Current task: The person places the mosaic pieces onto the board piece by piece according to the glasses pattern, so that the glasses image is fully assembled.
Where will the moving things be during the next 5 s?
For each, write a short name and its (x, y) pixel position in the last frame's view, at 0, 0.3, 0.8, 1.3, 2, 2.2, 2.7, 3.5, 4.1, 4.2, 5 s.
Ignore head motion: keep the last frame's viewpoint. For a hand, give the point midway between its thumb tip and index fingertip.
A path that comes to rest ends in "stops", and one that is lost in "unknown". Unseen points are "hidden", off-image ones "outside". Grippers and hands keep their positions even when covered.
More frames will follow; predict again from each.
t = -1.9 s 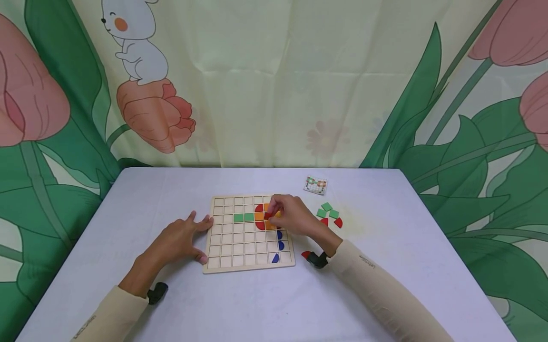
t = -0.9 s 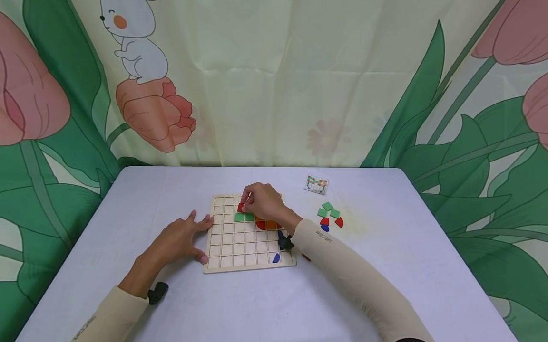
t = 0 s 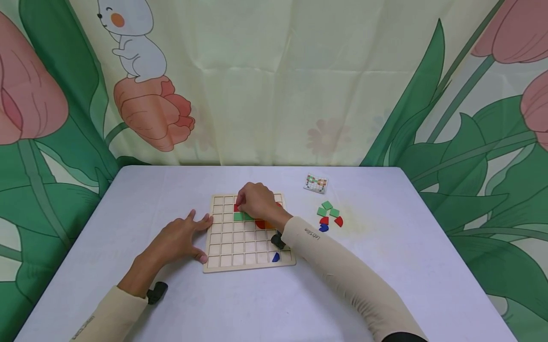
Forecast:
green square tile: (321, 212) (321, 212) (321, 212) (321, 212) (321, 212) (321, 212) (321, 212) (293, 213) (261, 210) (257, 210) (232, 207)
right hand: (239, 208) (240, 208) (249, 208) (273, 208) (313, 206) (319, 206) (324, 213) (296, 213) (264, 210) (260, 210) (233, 206)

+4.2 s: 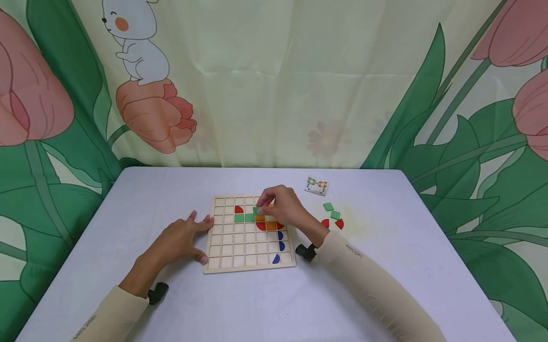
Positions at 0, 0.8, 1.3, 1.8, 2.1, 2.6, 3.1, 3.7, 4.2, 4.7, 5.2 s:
green square tile: (257, 211) (233, 208) stops
right hand: (260, 211) (234, 207) (231, 208) (232, 209) (237, 210) (253, 209) (276, 210) (306, 218) (315, 241) (313, 257) (310, 258)

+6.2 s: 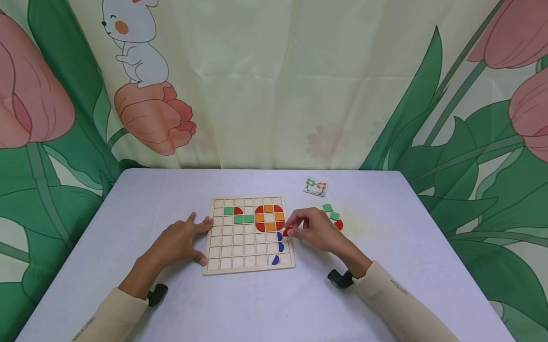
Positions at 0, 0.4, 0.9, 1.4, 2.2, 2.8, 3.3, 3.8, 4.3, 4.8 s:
red quarter-circle tile: (287, 232) (269, 225) (250, 218) (236, 211) (218, 210) stops
right hand: (288, 233) (271, 224) (252, 218) (237, 210) (220, 209) (222, 211) (227, 210) (244, 215) (275, 214) (304, 210)

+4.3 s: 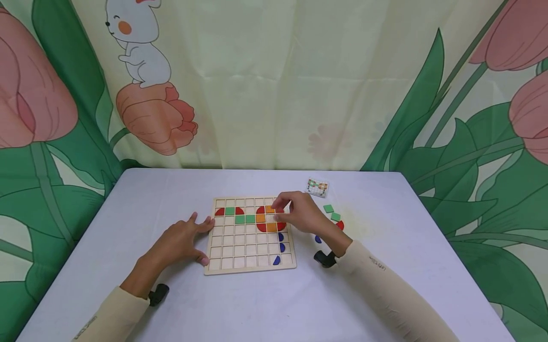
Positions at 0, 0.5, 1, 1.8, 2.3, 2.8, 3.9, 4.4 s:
green square tile: (328, 208) (328, 208) (328, 208) (327, 209) (312, 212) (285, 218) (233, 220) (222, 220)
right hand: (276, 214) (305, 210) (328, 208) (329, 208) (316, 210) (288, 217) (236, 219) (226, 217)

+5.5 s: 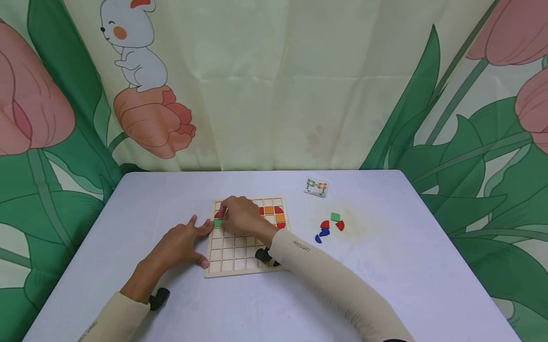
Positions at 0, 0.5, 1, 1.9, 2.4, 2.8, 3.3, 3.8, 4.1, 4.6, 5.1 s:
red quarter-circle tile: (325, 224) (325, 224) (325, 225) (324, 225) (318, 227) (318, 226) (310, 227) (282, 229) (267, 232) (243, 232) (224, 233)
right hand: (223, 224) (246, 223) (287, 217) (327, 223) (319, 227) (321, 228) (312, 228) (284, 230) (269, 230) (244, 230) (225, 230)

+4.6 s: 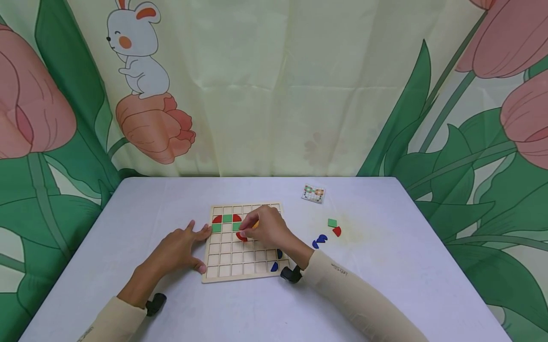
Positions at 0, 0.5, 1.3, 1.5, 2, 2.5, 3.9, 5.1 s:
red quarter-circle tile: (241, 237) (222, 237) (216, 237) stops
right hand: (242, 234) (223, 234) (218, 234) (218, 235) (225, 232) (244, 231) (322, 221) (328, 223)

